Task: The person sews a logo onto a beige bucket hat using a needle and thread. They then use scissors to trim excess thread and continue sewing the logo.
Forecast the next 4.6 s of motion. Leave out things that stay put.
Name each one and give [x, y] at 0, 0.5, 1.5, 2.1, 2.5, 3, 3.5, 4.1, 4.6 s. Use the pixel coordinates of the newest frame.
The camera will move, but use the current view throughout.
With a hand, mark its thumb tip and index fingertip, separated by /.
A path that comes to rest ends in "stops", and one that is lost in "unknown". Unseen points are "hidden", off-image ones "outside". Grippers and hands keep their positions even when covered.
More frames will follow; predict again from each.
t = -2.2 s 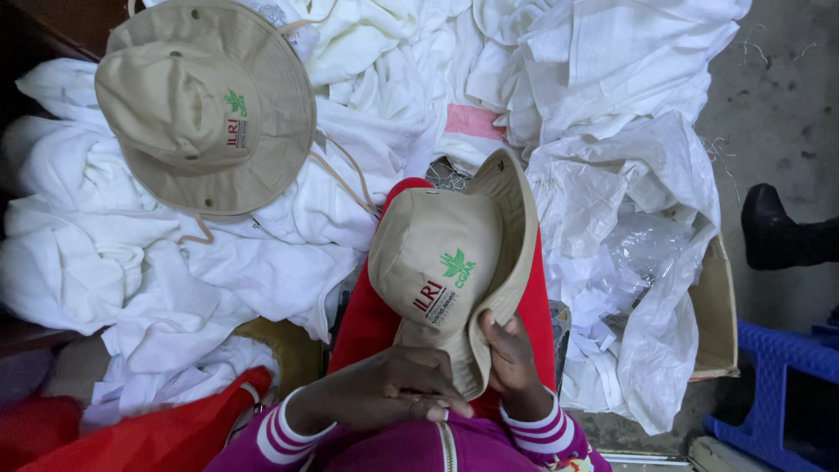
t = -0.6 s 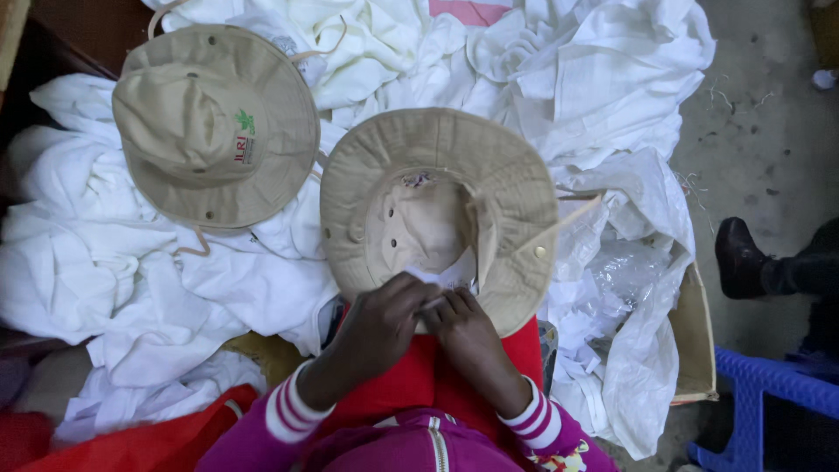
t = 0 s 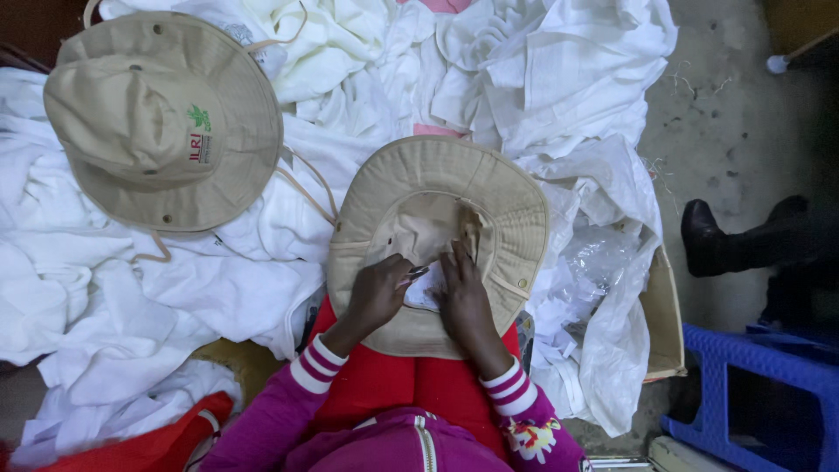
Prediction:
beige bucket hat with logo: [438, 244] [431, 238] [421, 246] [407, 263] [403, 259] [399, 251] [406, 252] [408, 248] [420, 242]
pink thread snips: [412, 274] [399, 273] [381, 294] [376, 305] [398, 311] [348, 295] [374, 296] [381, 284] [387, 273]
white embroidery backing piece: [425, 287] [427, 282] [420, 282] [404, 310] [409, 297] [380, 287] [394, 288] [381, 288] [394, 282]
left hand: [411, 285]/[411, 281] [419, 287]/[419, 272] [416, 311]/[408, 314] [404, 307]/[399, 308] [405, 321]/[404, 321] [357, 303]/[372, 285] [375, 297]/[380, 293] [387, 292]/[376, 280] [397, 300]/[379, 289]
right hand: [434, 295]/[446, 261] [439, 275]/[438, 277] [446, 256]/[443, 264] [402, 296]/[400, 302] [396, 291]/[409, 304] [388, 288]/[394, 293] [394, 279]/[391, 286] [390, 272]/[398, 276] [407, 258]/[409, 276]

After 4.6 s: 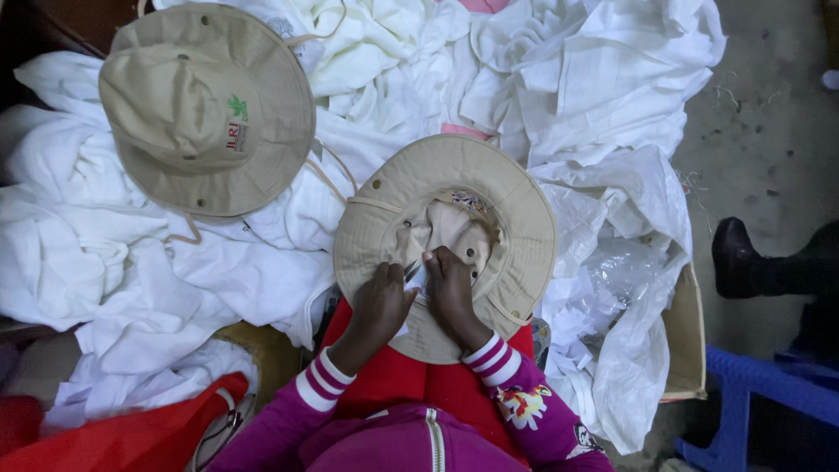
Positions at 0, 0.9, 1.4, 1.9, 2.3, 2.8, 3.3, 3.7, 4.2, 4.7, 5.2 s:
pink thread snips: [409, 273] [388, 268] [407, 285] [377, 252] [384, 260] [392, 265] [400, 270] [406, 265] [413, 259] [421, 253] [436, 264]
white embroidery backing piece: [416, 282] [404, 300] [411, 291] [401, 284] [400, 290] [433, 281] [432, 279] [441, 273] [491, 290] hidden hidden
left hand: [417, 300]/[400, 287] [407, 281]/[405, 286] [403, 289]/[410, 291] [409, 268]/[405, 270] [407, 275]/[405, 274] [415, 281]/[434, 261] [416, 271]/[422, 265] [432, 280]/[428, 274] [429, 280]/[429, 275] [438, 266]/[441, 263] [445, 267]/[447, 261]
right hand: [431, 259]/[430, 277] [414, 299]/[415, 278] [418, 286]/[418, 286] [424, 287]/[423, 285] [429, 272]/[419, 268] [445, 291]/[446, 285] [435, 292]/[443, 266] [442, 286]/[448, 274] [485, 289]/[483, 284] [537, 259]/[530, 250] [451, 267]/[442, 261]

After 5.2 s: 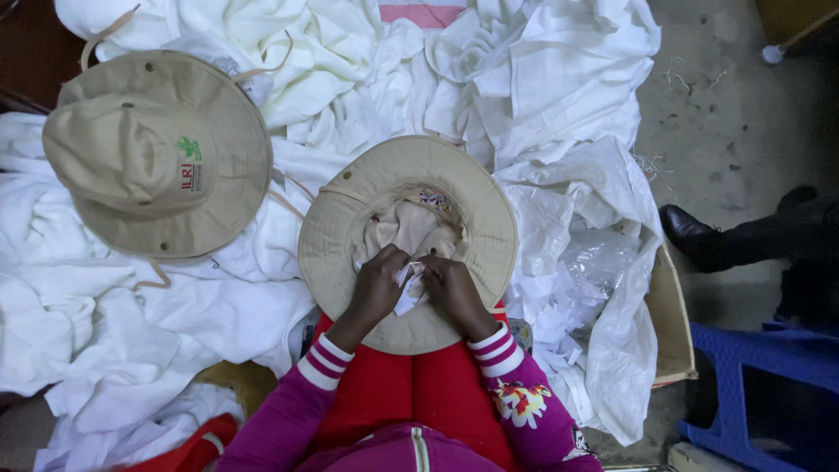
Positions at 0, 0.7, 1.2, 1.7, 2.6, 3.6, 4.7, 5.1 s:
beige bucket hat with logo: [408, 241] [401, 245] [403, 233] [402, 241] [410, 234] [408, 254] [378, 295] [386, 294]
pink thread snips: [404, 275] hidden hidden [354, 265] [377, 278] hidden outside outside
white embroidery backing scrap: [409, 288] [392, 290] [415, 292] [369, 270] hidden hidden hidden hidden
left hand: [413, 277]/[414, 271] [394, 268]/[400, 265] [414, 272]/[403, 260] [383, 268]/[385, 260] [385, 291]/[378, 287] [357, 285]/[351, 282] outside outside
right hand: [417, 277]/[407, 272] [411, 277]/[408, 281] [403, 304]/[405, 271] [563, 274]/[575, 276] [500, 275]/[495, 267] [369, 271]/[378, 286] [345, 278]/[352, 297] [354, 276]/[355, 290]

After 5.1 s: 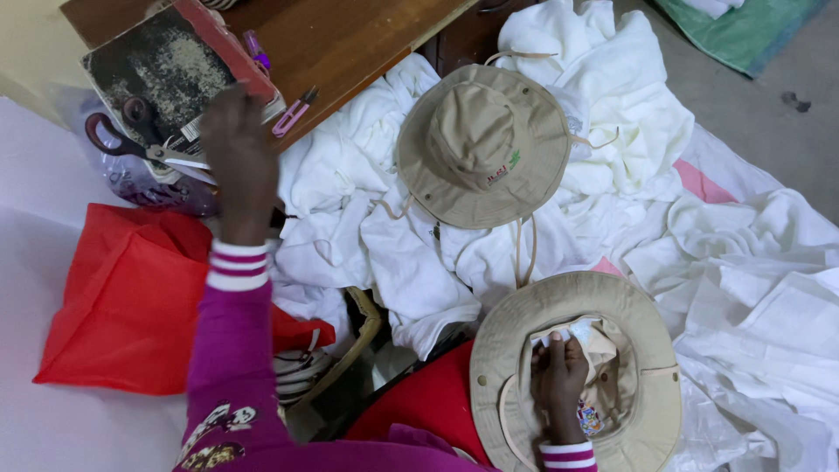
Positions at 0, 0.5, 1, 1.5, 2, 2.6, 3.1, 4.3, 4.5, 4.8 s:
beige bucket hat with logo: [574, 378] [575, 380] [596, 376] [596, 376] [586, 373] [579, 374] [585, 378] [583, 375] [581, 372] [589, 375]
black-handled scissors: [152, 151] [170, 190] [578, 375] [606, 382] [514, 341] [484, 368] [500, 363] [502, 359] [504, 360] [497, 371]
left hand: [243, 142]/[266, 110] [171, 175]/[179, 174] [568, 386]/[580, 355] [545, 422]/[548, 402] [505, 377]/[496, 381] [444, 404]/[434, 410] [466, 393]/[460, 396] [466, 398]/[462, 400] [470, 397]/[465, 397] [452, 399]/[448, 398]
right hand: [558, 341]/[550, 351] [556, 341]/[551, 355] [554, 374]/[538, 376] [611, 382]/[594, 375] [558, 328]/[555, 346] [565, 345]/[556, 362] [563, 344]/[557, 348] [586, 365]/[588, 367] [557, 348]/[570, 370] [580, 375]/[577, 382]

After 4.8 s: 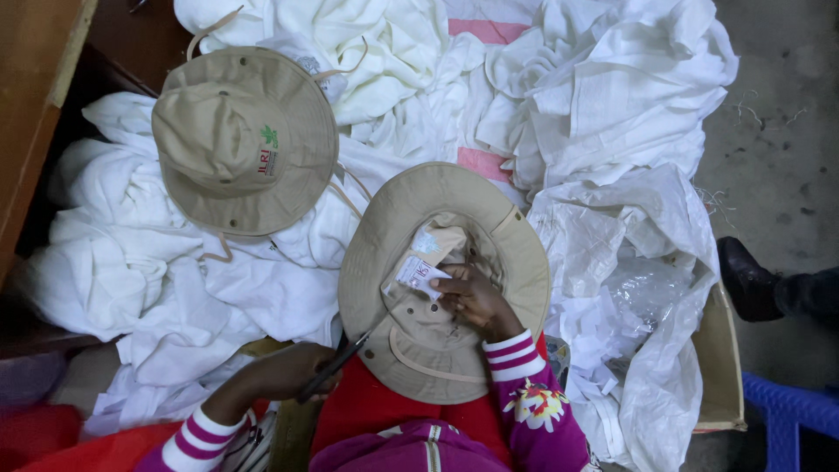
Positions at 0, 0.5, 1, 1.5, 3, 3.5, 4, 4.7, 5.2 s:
beige bucket hat with logo: [443, 281] [466, 270] [439, 249] [437, 238] [422, 277] [447, 264] [461, 269] [473, 268] [471, 276]
black-handled scissors: [359, 341] [356, 321] [358, 294] [319, 218] [409, 231] [453, 299] [443, 357] [451, 309] [488, 259]
small white label scrap: hidden hidden hidden hidden [487, 277] [499, 290] [509, 304] [531, 322] [530, 338]
left hand: [336, 395]/[329, 398] [351, 372]/[360, 369] [382, 336]/[378, 320] [368, 266]/[361, 250] [428, 290]/[430, 266] [435, 361]/[428, 364] [413, 415]/[416, 419] [439, 367]/[438, 362] [499, 313]/[493, 304]
right hand: [431, 288]/[434, 295] [479, 278]/[457, 252] [450, 238]/[432, 210] [445, 204]/[444, 201] [491, 276]/[492, 289] [513, 290]/[503, 305] [521, 307]/[512, 320] [548, 322]/[537, 312] [530, 333]/[521, 334]

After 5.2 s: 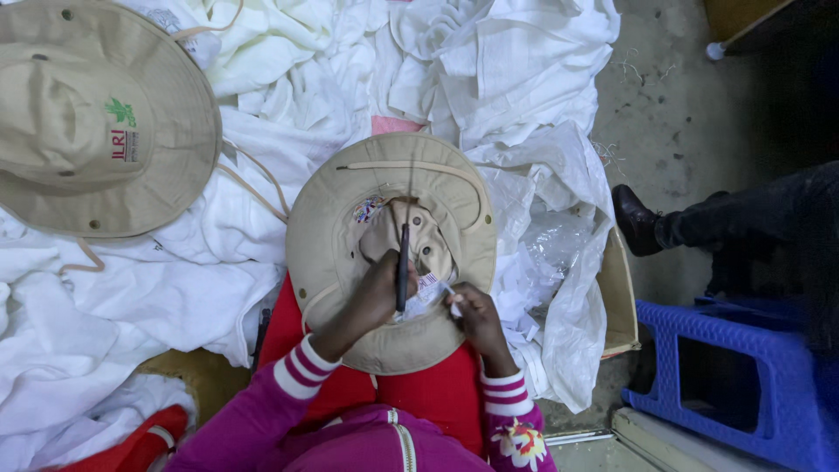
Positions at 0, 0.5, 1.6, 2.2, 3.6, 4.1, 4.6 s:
beige bucket hat with logo: [391, 250] [399, 248] [395, 251] [357, 236] [369, 246] stops
black-handled scissors: [405, 231] [380, 229] [342, 262] [260, 267] [314, 332] [320, 310] [317, 300]
left hand: [422, 285]/[415, 277] [409, 284]/[408, 272] [372, 323]/[371, 308] [336, 308]/[314, 275] [334, 391]/[332, 396] [340, 353]/[341, 379] [337, 345]/[337, 362]
right hand: [454, 300]/[446, 302] [529, 283]/[538, 291] [421, 320]/[416, 317] [360, 263]/[357, 260] [335, 238]/[340, 233] [334, 241]/[342, 237] [332, 246]/[338, 244]

